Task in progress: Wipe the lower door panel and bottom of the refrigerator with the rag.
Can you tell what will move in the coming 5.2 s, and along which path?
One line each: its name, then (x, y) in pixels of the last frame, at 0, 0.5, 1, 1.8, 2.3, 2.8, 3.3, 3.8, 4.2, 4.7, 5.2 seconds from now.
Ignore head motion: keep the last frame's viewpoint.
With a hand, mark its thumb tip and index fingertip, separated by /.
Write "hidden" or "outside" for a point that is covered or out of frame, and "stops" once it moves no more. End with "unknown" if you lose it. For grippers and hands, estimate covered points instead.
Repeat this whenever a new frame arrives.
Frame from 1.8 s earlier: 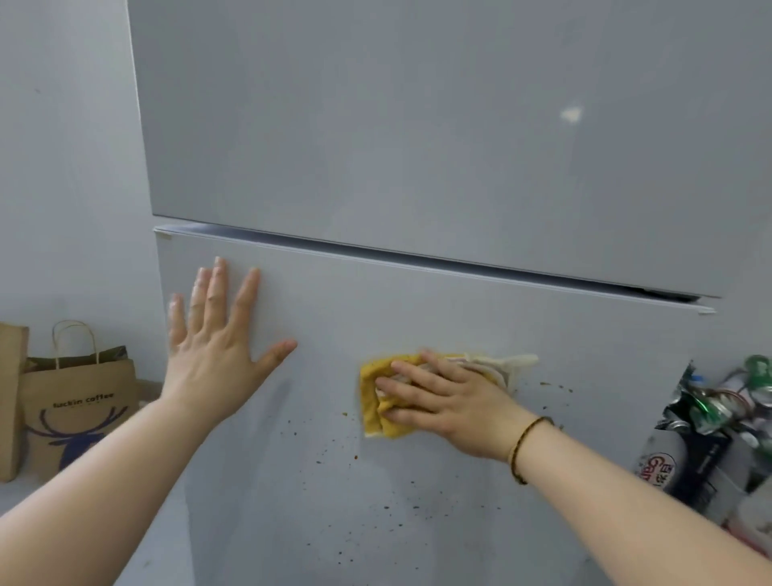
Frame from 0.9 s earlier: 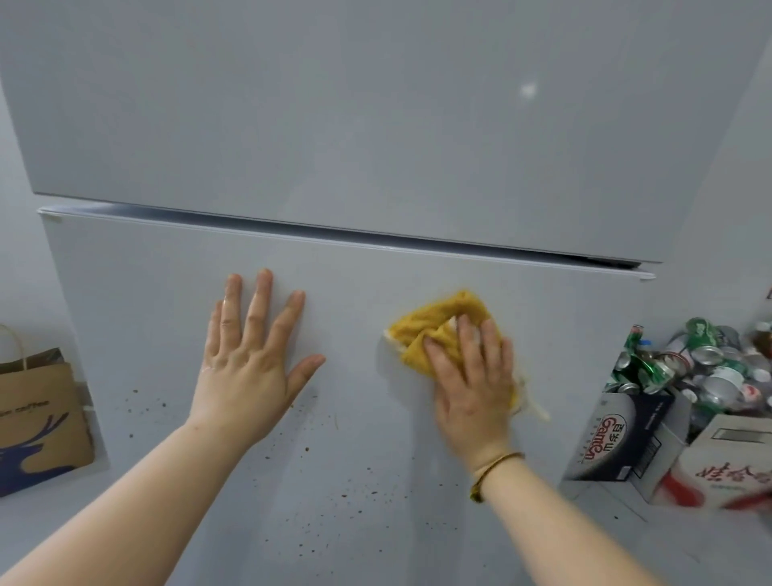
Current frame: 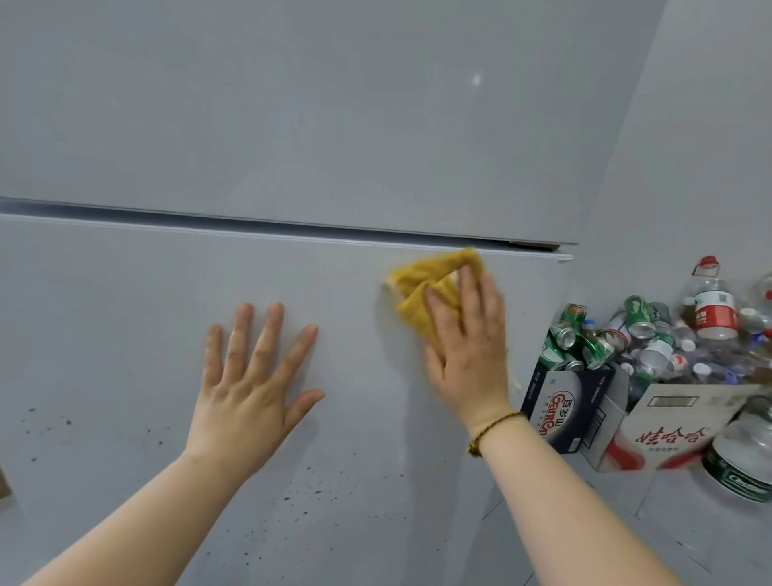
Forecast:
yellow rag with white trim: (442, 296) (512, 340) (464, 423) (449, 398) (397, 352) (354, 436) (265, 475) (208, 475) (194, 376) (68, 373) (27, 384)
left hand: (321, 383)/(310, 312) (323, 379)/(312, 310) (323, 376)/(303, 320) (316, 382)/(300, 320) (231, 387)/(193, 338) (203, 407)/(200, 349) (54, 427)/outside outside outside outside outside
right hand: (426, 324)/(431, 281) (494, 329)/(541, 314) (440, 416)/(480, 397) (442, 423)/(437, 387) (386, 377)/(375, 350) (353, 440)/(319, 433) (270, 492)/(247, 468) (212, 496)/(185, 470) (194, 410)/(172, 372) (83, 401)/(40, 369) (21, 411)/(14, 384)

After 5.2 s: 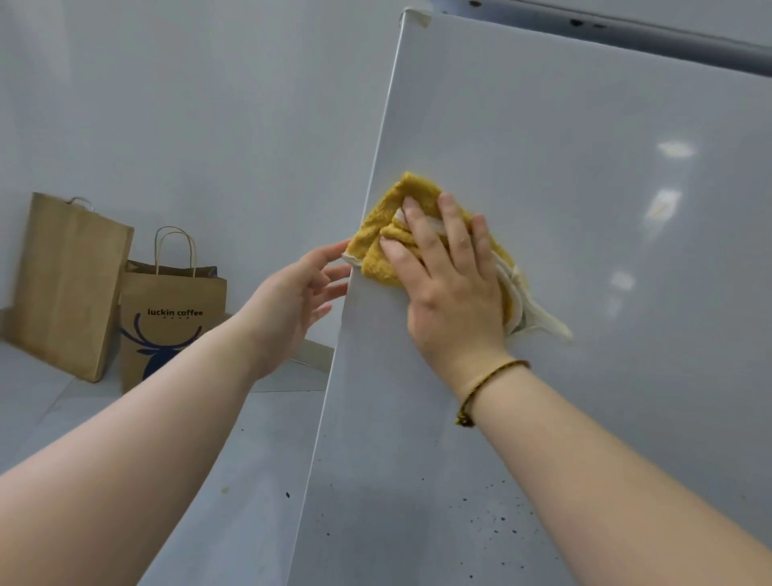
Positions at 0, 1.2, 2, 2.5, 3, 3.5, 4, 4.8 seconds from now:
yellow rag with white trim: (422, 236) (416, 448) (529, 498) (559, 546) (621, 543) (667, 524) outside outside
left hand: (329, 286)/(367, 250) (368, 410)/(407, 341) (419, 436)/(438, 363) (444, 493)/(483, 430) (488, 510)/(517, 444) (531, 536)/(548, 467) (553, 556)/(584, 490) (549, 557)/(595, 499)
right hand: (419, 259)/(399, 237) (405, 466)/(378, 442) (531, 500)/(493, 484) (570, 550)/(531, 533) (636, 538)/(589, 520) (648, 551)/(656, 506) outside (758, 548)/outside

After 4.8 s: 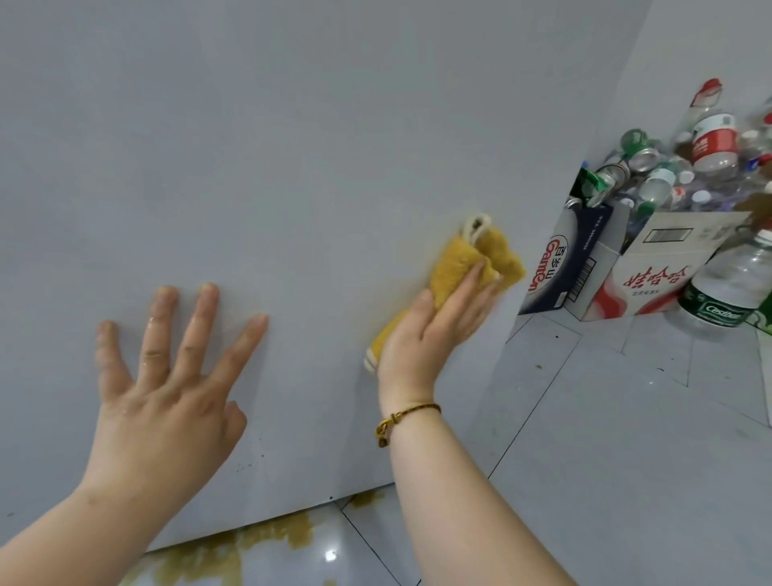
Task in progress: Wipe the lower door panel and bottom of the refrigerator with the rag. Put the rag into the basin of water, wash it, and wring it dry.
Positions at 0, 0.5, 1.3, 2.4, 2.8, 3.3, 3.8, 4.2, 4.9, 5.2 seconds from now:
yellow rag with white trim: (449, 280) (462, 377) (299, 260) outside outside outside outside outside hidden hidden
left hand: (237, 398)/(267, 312) (230, 401)/(260, 312) outside outside outside outside outside outside unknown
right hand: (434, 287)/(486, 253) (468, 370)/(496, 361) (285, 297)/(280, 246) (36, 253)/outside outside outside (14, 551)/outside outside unknown

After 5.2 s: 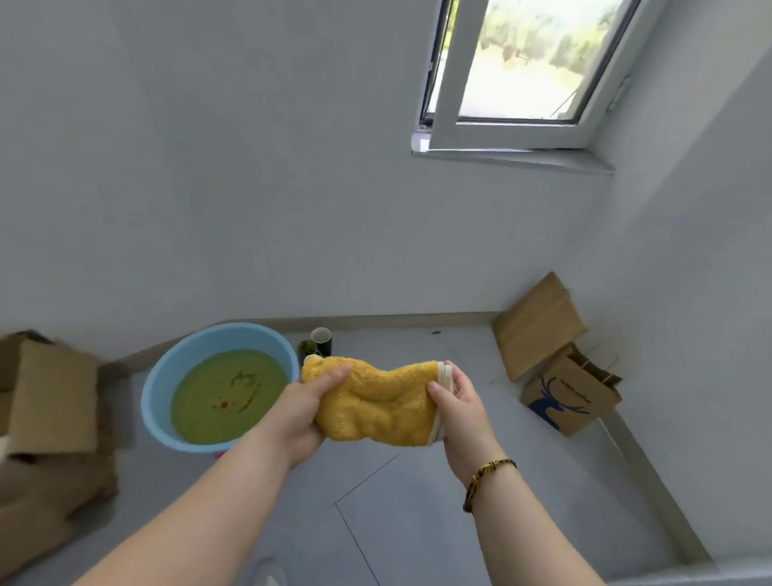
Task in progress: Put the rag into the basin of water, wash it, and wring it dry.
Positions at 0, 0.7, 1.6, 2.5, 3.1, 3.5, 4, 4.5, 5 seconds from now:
yellow rag with white trim: (378, 402) (192, 378) (225, 404) (207, 388) (221, 406) (223, 409) (211, 378) (213, 390) (221, 386)
left hand: (352, 365)/(363, 370) (176, 357)/(174, 362) (210, 389)/(199, 391) (191, 369)/(204, 377) (204, 380)/(194, 384) (201, 380)/(196, 390) (192, 351)/(204, 359) (225, 394)/(229, 393) (213, 378)/(217, 370)
right hand: (424, 382)/(433, 360) (215, 363)/(224, 347) (232, 390)/(241, 379) (207, 369)/(211, 379) (227, 385)/(235, 385) (237, 391)/(238, 388) (217, 383)/(218, 368) (222, 367)/(213, 368) (219, 401)/(222, 393)

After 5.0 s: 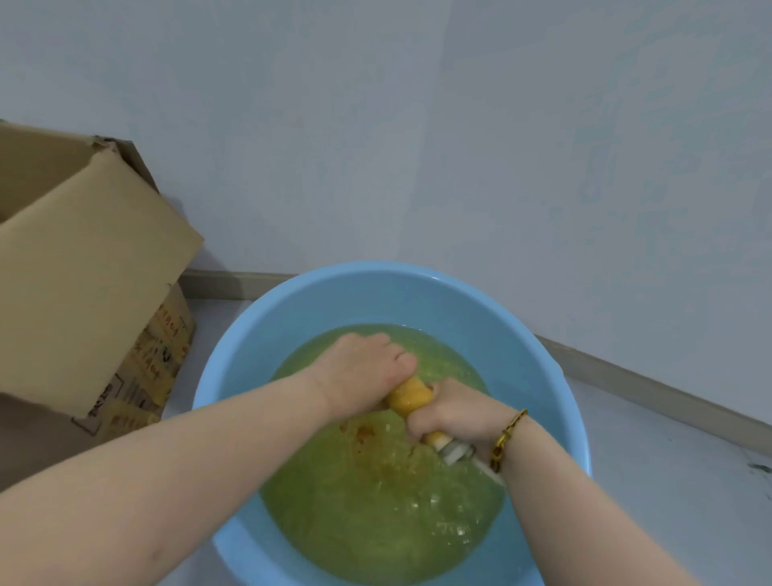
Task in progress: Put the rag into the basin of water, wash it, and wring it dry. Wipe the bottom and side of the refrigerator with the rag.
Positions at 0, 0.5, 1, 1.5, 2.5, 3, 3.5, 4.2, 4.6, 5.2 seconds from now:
yellow rag with white trim: (411, 398) (398, 374) (389, 359) (407, 393) (413, 388) (458, 299) hidden hidden hidden hidden
left hand: (399, 368)/(409, 353) (404, 323)/(409, 349) (383, 267)/(402, 301) (417, 382)/(435, 320) (404, 366)/(418, 353) (432, 290)/(436, 260) unknown
right hand: (396, 437)/(415, 422) (433, 367)/(422, 347) (351, 394)/(373, 386) (432, 391)/(428, 369) (402, 411)/(417, 408) (452, 345)/(470, 336) unknown

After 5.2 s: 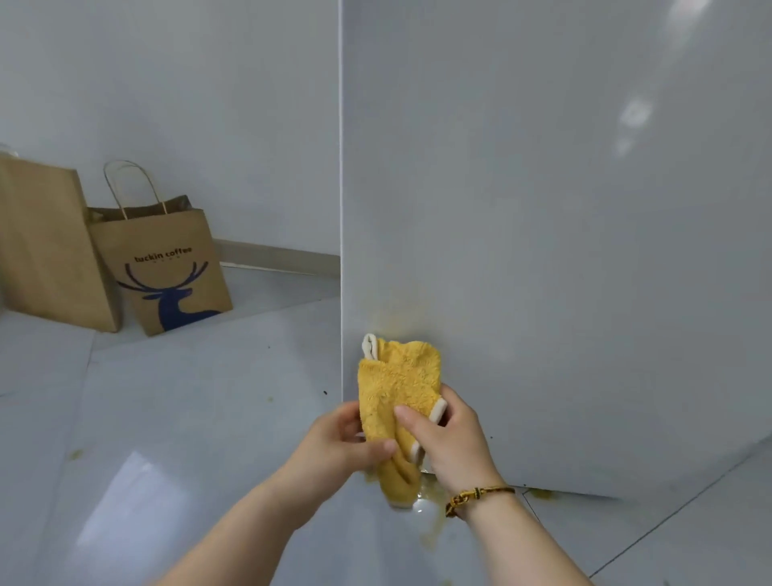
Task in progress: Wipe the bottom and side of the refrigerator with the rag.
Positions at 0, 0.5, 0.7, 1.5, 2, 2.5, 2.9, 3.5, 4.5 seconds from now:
yellow rag with white trim: (398, 405) (448, 452) (486, 409) (431, 462) (396, 443) (517, 431) (490, 458) (462, 444) (592, 488)
left hand: (397, 454)/(400, 418) (336, 415)/(340, 400) (334, 404)/(342, 382) (348, 418)/(346, 385) (341, 421)/(346, 381) (384, 458)/(410, 414) (385, 458)/(407, 411) (394, 469)/(421, 422) (458, 474)/(495, 440)
right hand: (390, 406)/(396, 395) (450, 431)/(463, 443) (477, 411)/(487, 411) (423, 476)/(428, 484) (389, 466)/(387, 460) (500, 437)/(473, 424) (482, 467)/(462, 450) (451, 450)/(434, 433) (602, 483)/(624, 492)

